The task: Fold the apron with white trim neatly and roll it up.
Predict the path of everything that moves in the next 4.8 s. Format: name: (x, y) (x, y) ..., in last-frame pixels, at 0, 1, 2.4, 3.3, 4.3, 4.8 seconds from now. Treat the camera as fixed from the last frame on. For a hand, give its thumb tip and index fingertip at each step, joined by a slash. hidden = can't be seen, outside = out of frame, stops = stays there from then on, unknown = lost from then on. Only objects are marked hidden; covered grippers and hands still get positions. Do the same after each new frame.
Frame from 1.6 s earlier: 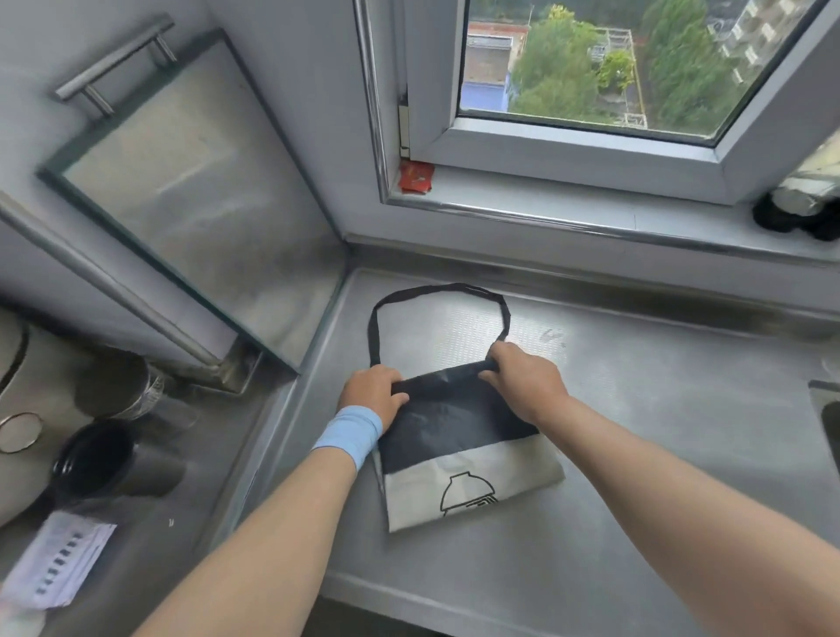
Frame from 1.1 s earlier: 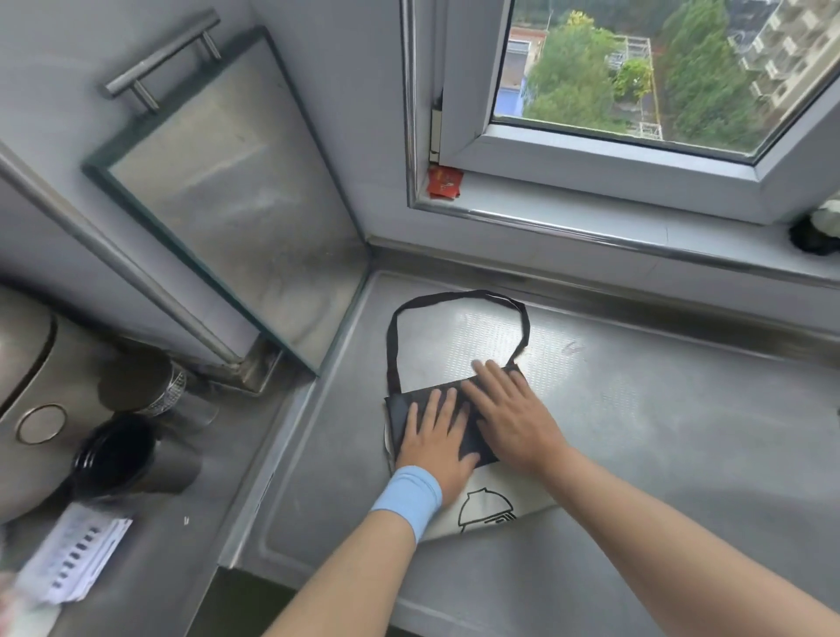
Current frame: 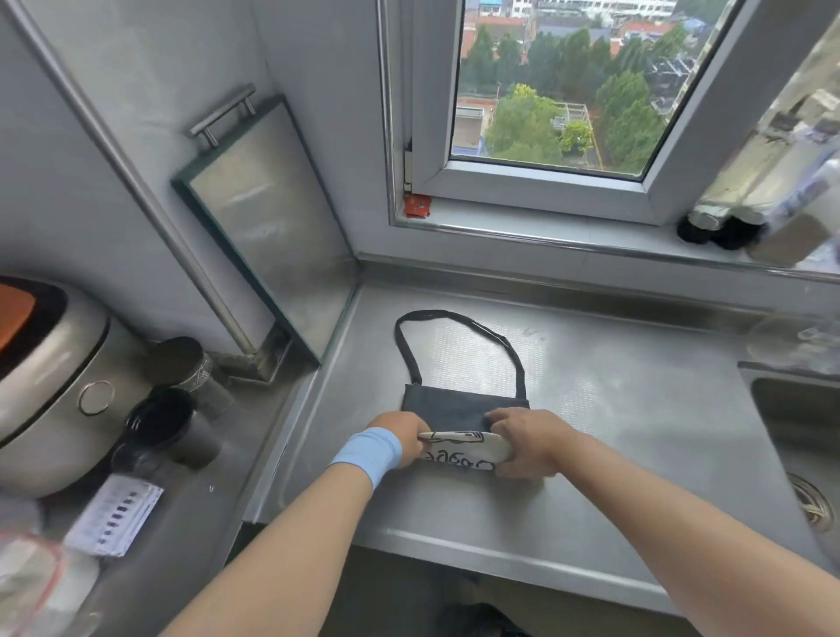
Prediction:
black and cream apron with black strap: (466, 436) (474, 411) (474, 403) (469, 398) (472, 386) (468, 364)
left hand: (419, 441)/(416, 453) (468, 411)/(469, 378) (440, 403)/(433, 406) (433, 413)/(430, 398) (443, 405)/(452, 380) (432, 365)/(457, 358)
right hand: (493, 464)/(502, 451) (513, 397)/(505, 386) (497, 406)/(507, 408) (501, 409)/(508, 408) (493, 403)/(486, 381) (505, 368)/(489, 362)

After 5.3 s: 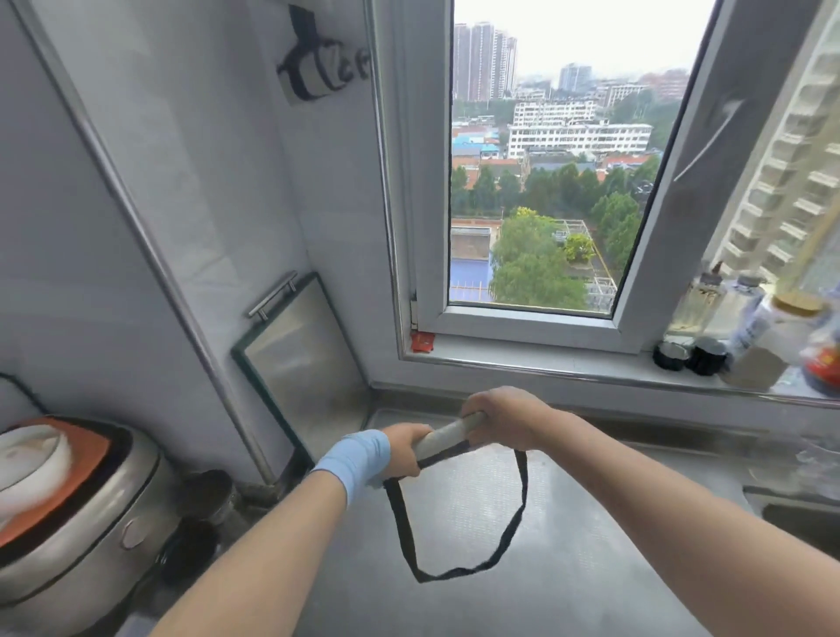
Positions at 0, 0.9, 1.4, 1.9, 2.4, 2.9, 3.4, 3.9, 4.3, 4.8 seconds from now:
black and cream apron with black strap: (445, 441) (358, 406) (441, 286) (470, 236) (392, 153) (405, 188) (416, 383) (462, 444) (537, 553) (539, 591)
left hand: (416, 468)/(433, 449) (384, 430)/(390, 390) (490, 311)/(472, 290) (509, 265)/(484, 249) (441, 157)/(421, 184) (449, 228)/(447, 215) (425, 408)/(406, 382) (470, 479)/(464, 458) (529, 554)/(531, 553) (542, 606)/(541, 583)
right hand: (473, 434)/(467, 423) (394, 363)/(373, 345) (438, 268)/(430, 269) (453, 186)/(453, 189) (425, 214)/(424, 166) (412, 246)/(421, 250) (445, 280)/(479, 286) (520, 462)/(530, 471) (552, 531)/(559, 538) (552, 572)/(550, 582)

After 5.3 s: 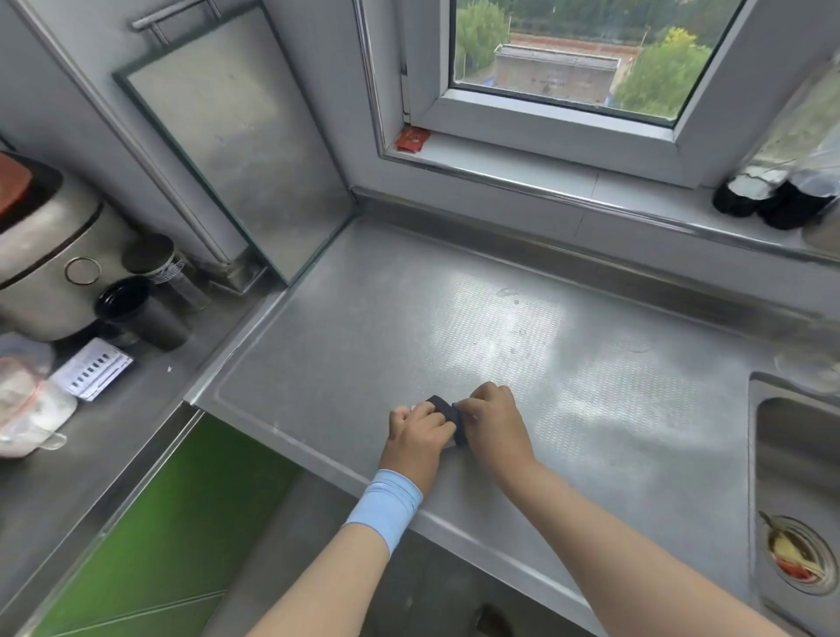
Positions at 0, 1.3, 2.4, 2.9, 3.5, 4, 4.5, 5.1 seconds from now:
black and cream apron with black strap: (448, 422) (454, 437) (470, 406) (459, 244) outside outside outside outside
left hand: (432, 435)/(447, 446) (443, 424)/(447, 421) (460, 374)/(452, 362) (470, 241)/(448, 218) outside outside unknown
right hand: (465, 412)/(454, 417) (472, 426)/(450, 419) (445, 357)/(449, 365) (432, 156)/(441, 172) outside outside unknown

